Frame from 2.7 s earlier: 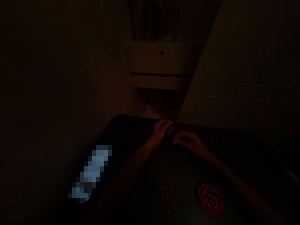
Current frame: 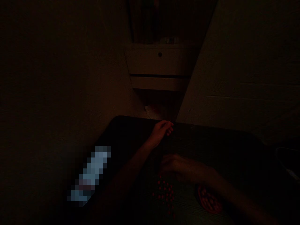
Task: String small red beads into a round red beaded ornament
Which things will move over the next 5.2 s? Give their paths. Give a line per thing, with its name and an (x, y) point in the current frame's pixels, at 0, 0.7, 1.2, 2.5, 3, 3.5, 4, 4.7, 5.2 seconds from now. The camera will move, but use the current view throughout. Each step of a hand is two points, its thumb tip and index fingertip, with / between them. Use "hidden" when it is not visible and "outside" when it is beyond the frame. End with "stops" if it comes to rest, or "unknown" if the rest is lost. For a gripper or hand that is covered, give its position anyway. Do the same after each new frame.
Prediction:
partly strung red bead ornament on thread: (170, 131) (172, 135) stops
small red bead: (160, 174) (174, 130) (178, 131) (176, 130) (177, 131) hidden hidden hidden hidden
left hand: (171, 122)/(173, 125) (175, 125)/(175, 130) (179, 129)/(177, 132) (177, 128)/(176, 133) (177, 130)/(175, 133) (176, 133)/(175, 133) (177, 132)/(176, 133) (176, 127)/(175, 129) (177, 127)/(175, 129)
right hand: (164, 175)/(157, 181) (176, 132)/(172, 129) (180, 131)/(177, 132) (178, 133)/(175, 132) (178, 132)/(175, 133) (179, 134)/(177, 135) (181, 132)/(180, 133) (181, 131)/(178, 130) (181, 130)/(181, 132)

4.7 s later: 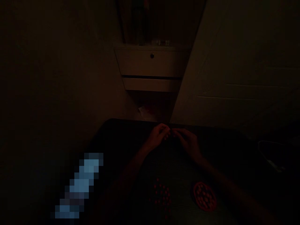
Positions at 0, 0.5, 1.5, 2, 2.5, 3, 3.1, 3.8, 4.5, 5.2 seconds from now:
partly strung red bead ornament on thread: (167, 135) (167, 136) (167, 135) (166, 135) (157, 139) (134, 201) (131, 200) (134, 199) stops
left hand: (170, 128)/(169, 130) (171, 128)/(169, 130) (169, 126)/(168, 129) (168, 125)/(167, 129) (158, 128)/(158, 131) (133, 196)/(136, 187) (128, 194)/(133, 186) (133, 192)/(134, 185) (134, 193)/(135, 187) (132, 194)/(136, 187)
right hand: (175, 132)/(172, 131) (175, 130)/(175, 133) (175, 131)/(173, 129) (176, 129)/(174, 129) (178, 155)/(176, 152) (171, 186)/(169, 183) (173, 186)/(169, 181) (170, 186)/(166, 183) (166, 183)/(161, 182) (169, 182)/(163, 180)

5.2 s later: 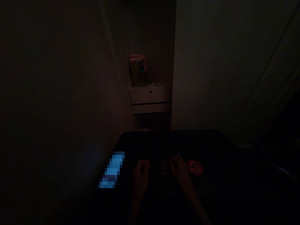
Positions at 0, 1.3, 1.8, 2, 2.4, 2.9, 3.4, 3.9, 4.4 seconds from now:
small red bead: (169, 159) (152, 171) hidden hidden hidden hidden hidden hidden hidden
left hand: (148, 161)/(149, 163) (152, 164)/(151, 175) (149, 162)/(149, 173) stops
right hand: (170, 159)/(166, 160) (154, 176)/(151, 175) (157, 176)/(154, 179) (157, 175)/(153, 176) (156, 175)/(151, 173) (156, 174)/(153, 177) (158, 173)/(152, 174) (157, 176)/(151, 174) (156, 176)/(151, 178)

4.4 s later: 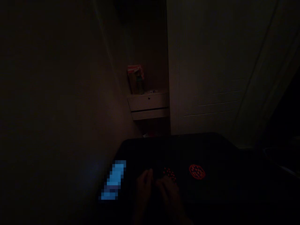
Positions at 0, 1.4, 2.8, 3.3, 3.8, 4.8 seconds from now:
right hand: (159, 184)/(154, 186) (158, 184)/(153, 184) (157, 185)/(153, 186) (172, 167)/(170, 165) (175, 169)/(172, 168) (175, 169)/(171, 167)

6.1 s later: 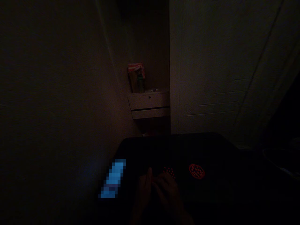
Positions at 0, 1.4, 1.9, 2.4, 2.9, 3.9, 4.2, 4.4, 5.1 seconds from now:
right hand: (155, 183)/(151, 181) (160, 179)/(157, 182) (161, 178)/(159, 180) (160, 178)/(157, 177) (158, 178)/(158, 182) (162, 177)/(156, 177) (159, 178)/(157, 183) (156, 180)/(159, 184) (162, 176)/(158, 174)

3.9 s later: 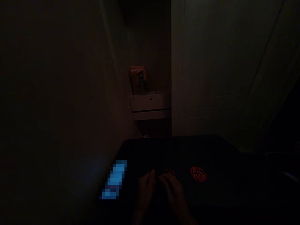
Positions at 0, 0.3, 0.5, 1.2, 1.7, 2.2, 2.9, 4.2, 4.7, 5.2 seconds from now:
small red bead: hidden hidden hidden hidden hidden hidden (164, 169) (157, 181) (156, 181) hidden
right hand: (163, 179)/(157, 180) (160, 180)/(159, 186) (158, 182)/(160, 187) (164, 178)/(159, 176) (161, 181)/(158, 179) (162, 180)/(158, 178) (168, 178)/(163, 170) (159, 184)/(155, 185) (158, 185)/(152, 182) (160, 186)/(157, 187)

